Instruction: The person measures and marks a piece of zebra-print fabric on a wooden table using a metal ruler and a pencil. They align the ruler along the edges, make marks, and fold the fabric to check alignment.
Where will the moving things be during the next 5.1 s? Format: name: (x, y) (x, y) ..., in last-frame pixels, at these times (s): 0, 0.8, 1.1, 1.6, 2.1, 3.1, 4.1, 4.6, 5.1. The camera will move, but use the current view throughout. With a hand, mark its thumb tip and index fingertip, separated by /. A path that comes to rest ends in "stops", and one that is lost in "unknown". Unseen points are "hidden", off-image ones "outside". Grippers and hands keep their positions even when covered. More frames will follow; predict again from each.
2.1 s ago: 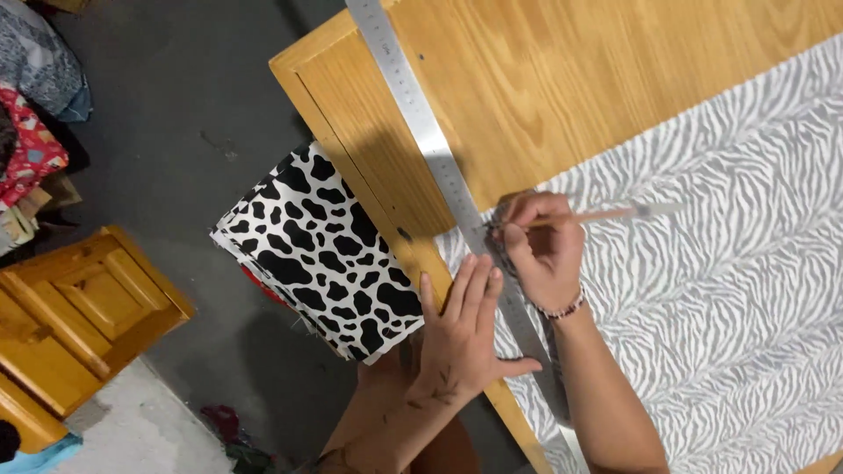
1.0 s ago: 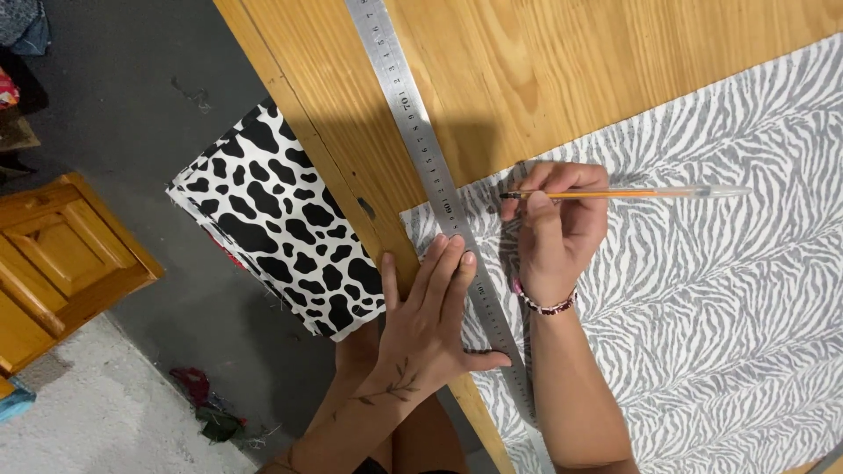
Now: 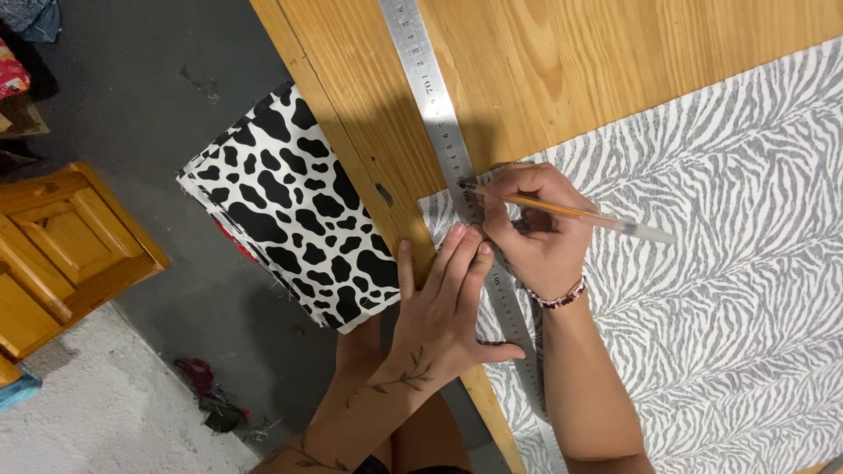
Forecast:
long metal ruler: (498, 283) (507, 248) (667, 216) outside outside outside outside outside outside
orange pen with clear cap: (572, 213) (685, 378) outside (764, 451) (830, 452) (816, 462) (791, 448) hidden hidden
left hand: (524, 356)/(486, 253) (552, 353)/(525, 244) (678, 349)/(667, 229) (810, 274)/outside outside outside outside outside outside
right hand: (494, 194)/(496, 197) (704, 320)/(640, 311) (681, 468)/(687, 448) (783, 436)/(821, 443) outside (835, 453)/outside (805, 439)/outside unknown

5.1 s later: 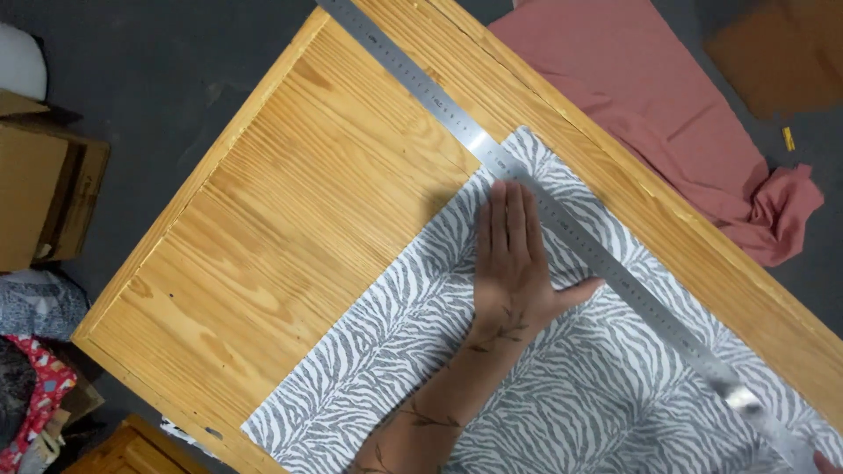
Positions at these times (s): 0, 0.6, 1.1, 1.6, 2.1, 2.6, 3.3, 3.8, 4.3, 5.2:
orange pen with clear cap: hidden (608, 135) (600, 158) (586, 165) (583, 166) (583, 167) (577, 168) (602, 154) (633, 143) (641, 260)
left hand: (609, 279)/(527, 186) (575, 245)/(527, 180) (568, 240)/(526, 183) (556, 249)/(526, 189) (562, 242)/(523, 187) (557, 242)/(523, 189) (563, 246)/(523, 191) (550, 252)/(522, 183) (553, 250)/(520, 179) (596, 270)/(525, 192)

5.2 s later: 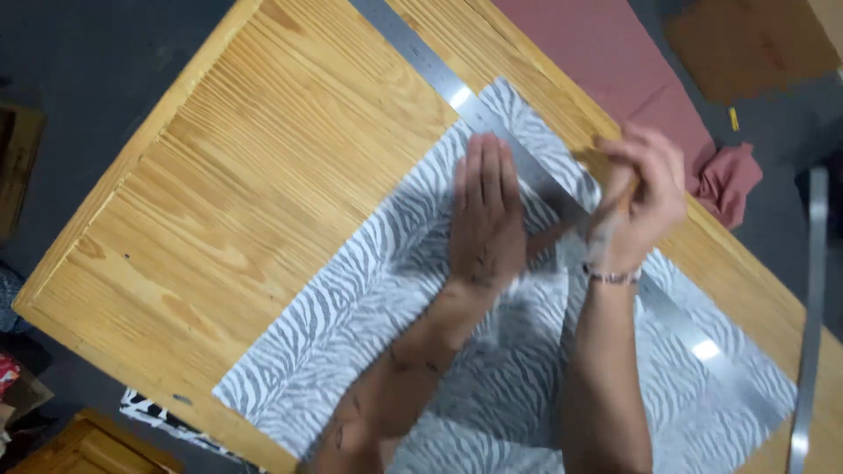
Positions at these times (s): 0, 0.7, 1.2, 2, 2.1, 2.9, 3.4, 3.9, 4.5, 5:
long metal ruler: (520, 162) (461, 259) (357, 456) outside outside (311, 438) (303, 387) (329, 378) (333, 379) (315, 388)
orange pen with clear cap: (616, 204) (571, 437) outside outside outside outside outside outside stops
left hand: (572, 221)/(507, 143) (500, 325)/(467, 250) (371, 454)/(345, 400) outside/(321, 438) outside/(321, 436) (337, 440)/(305, 418) (326, 460)/(241, 419) (306, 453)/(250, 389) (308, 450)/(255, 384) (329, 459)/(252, 406)
right hand: (621, 148)/(602, 146) (579, 412)/(623, 396) outside outside outside outside outside outside outside outside

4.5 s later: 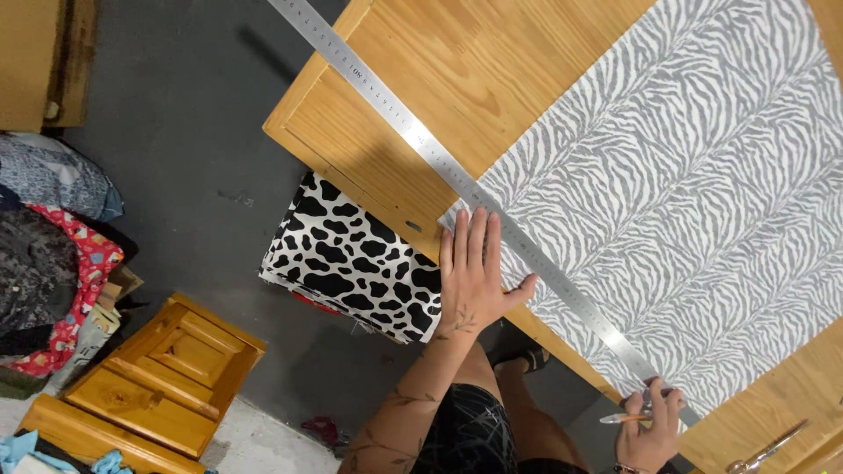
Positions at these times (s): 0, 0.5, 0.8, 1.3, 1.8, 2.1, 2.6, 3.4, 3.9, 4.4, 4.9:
long metal ruler: (511, 234) (523, 250) (551, 272) (613, 308) (675, 339) (721, 362) (828, 331) outside outside outside outside
orange pen with clear cap: (628, 417) (631, 416) (632, 412) (618, 385) (626, 392) (667, 408) (723, 448) (718, 430) (790, 465) (777, 421) (811, 430)
zebra-print fabric piece: (663, 200) (663, 200) (663, 200) (663, 200) (663, 200) (663, 200) (642, 211) (612, 177) (593, 169) (618, 169) (667, 246)
left hand: (539, 272)/(495, 216) (553, 281)/(506, 229) (550, 283)/(516, 229) (601, 309)/(560, 242) (655, 330)/(615, 255) (680, 365)/(657, 289) (654, 382)/(624, 301) (674, 327)/(629, 260) (663, 279)/(626, 220) (694, 254)/(667, 216) (748, 372)/(747, 309)
right hand: (636, 395)/(655, 384) (643, 398)/(658, 385) (650, 394)/(671, 384) (632, 370)/(652, 364) (645, 379)/(660, 379) (676, 398)/(678, 395) (731, 412)/(754, 413) (737, 417)/(752, 427) (827, 449)/(837, 452) (793, 417)/(770, 394) (827, 395)/(768, 365)

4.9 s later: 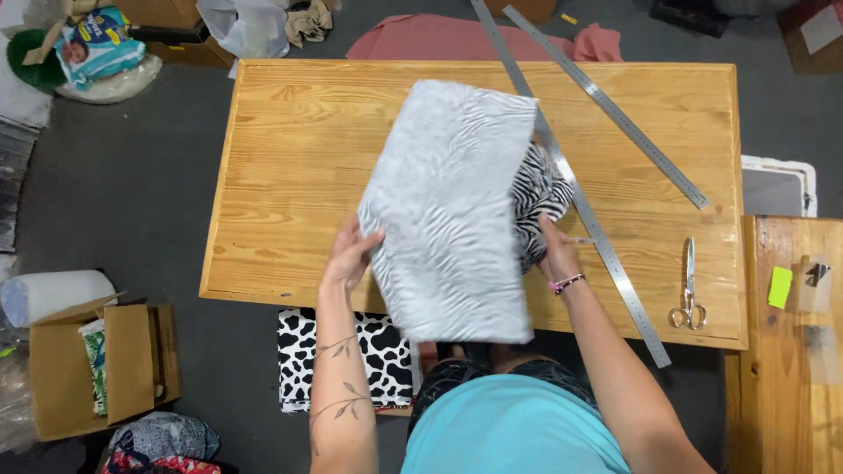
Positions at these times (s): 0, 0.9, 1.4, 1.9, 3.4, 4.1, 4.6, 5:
orange pen with clear cap: (577, 241) (496, 264) (521, 280) (527, 264) (643, 292) (701, 237) hidden hidden
zebra-print fabric piece: (454, 211) (461, 231) (465, 232) (465, 227) (517, 255) (507, 176) (478, 229) (480, 223)
left hand: (386, 234)/(375, 211) (398, 220)/(399, 228) (412, 230)/(398, 225) (407, 223)/(404, 226) (498, 305)/(484, 244) (447, 195)/(434, 146) (452, 276)/(445, 229) (416, 260)/(402, 237)
right hand: (528, 215)/(534, 226) (499, 253)/(520, 237) (523, 262)/(532, 264) (531, 246)/(541, 247) (606, 252)/(610, 253) (649, 199)/(656, 176) (624, 260)/(633, 260) (628, 257)/(634, 260)

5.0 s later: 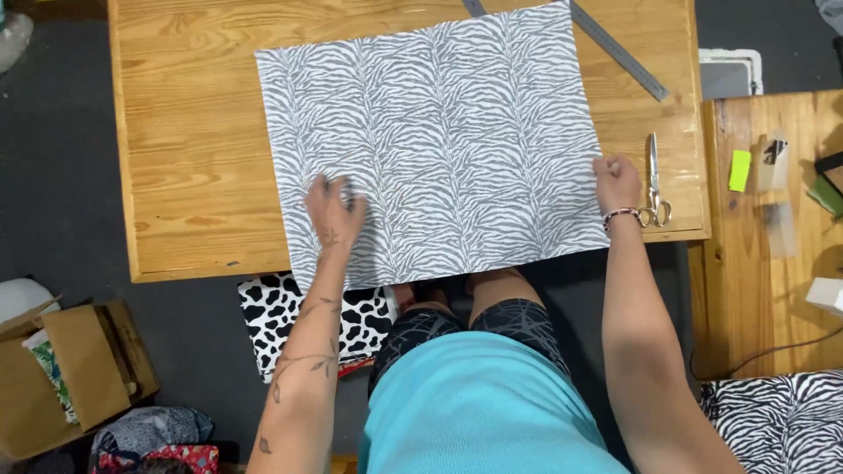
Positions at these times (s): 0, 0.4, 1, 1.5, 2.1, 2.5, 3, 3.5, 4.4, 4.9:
orange pen with clear cap: hidden hidden (485, 177) (464, 179) (491, 115) (487, 109) (506, 80) outside (450, 74) (471, 68)
zebra-print fabric piece: (435, 151) (433, 152) (386, 124) (378, 114) (385, 128) (389, 134) (380, 135) (419, 108) (401, 109) (403, 101)
left hand: (371, 201)/(351, 177) (451, 257)/(470, 223) (313, 235)/(294, 213) (303, 241)/(274, 231) (330, 215)/(310, 199) (321, 211)/(311, 206) (282, 195)/(278, 196) (243, 155)/(244, 158) (375, 133)/(341, 121) (425, 139)/(403, 84)
right hand: (591, 162)/(597, 164) (593, 162)/(600, 159) (470, 163)/(462, 144) (458, 171)/(457, 160) (475, 101)/(463, 79) (475, 97)/(460, 78) (481, 80)/(482, 69) outside (430, 100)/(447, 100) (460, 95)/(468, 91)

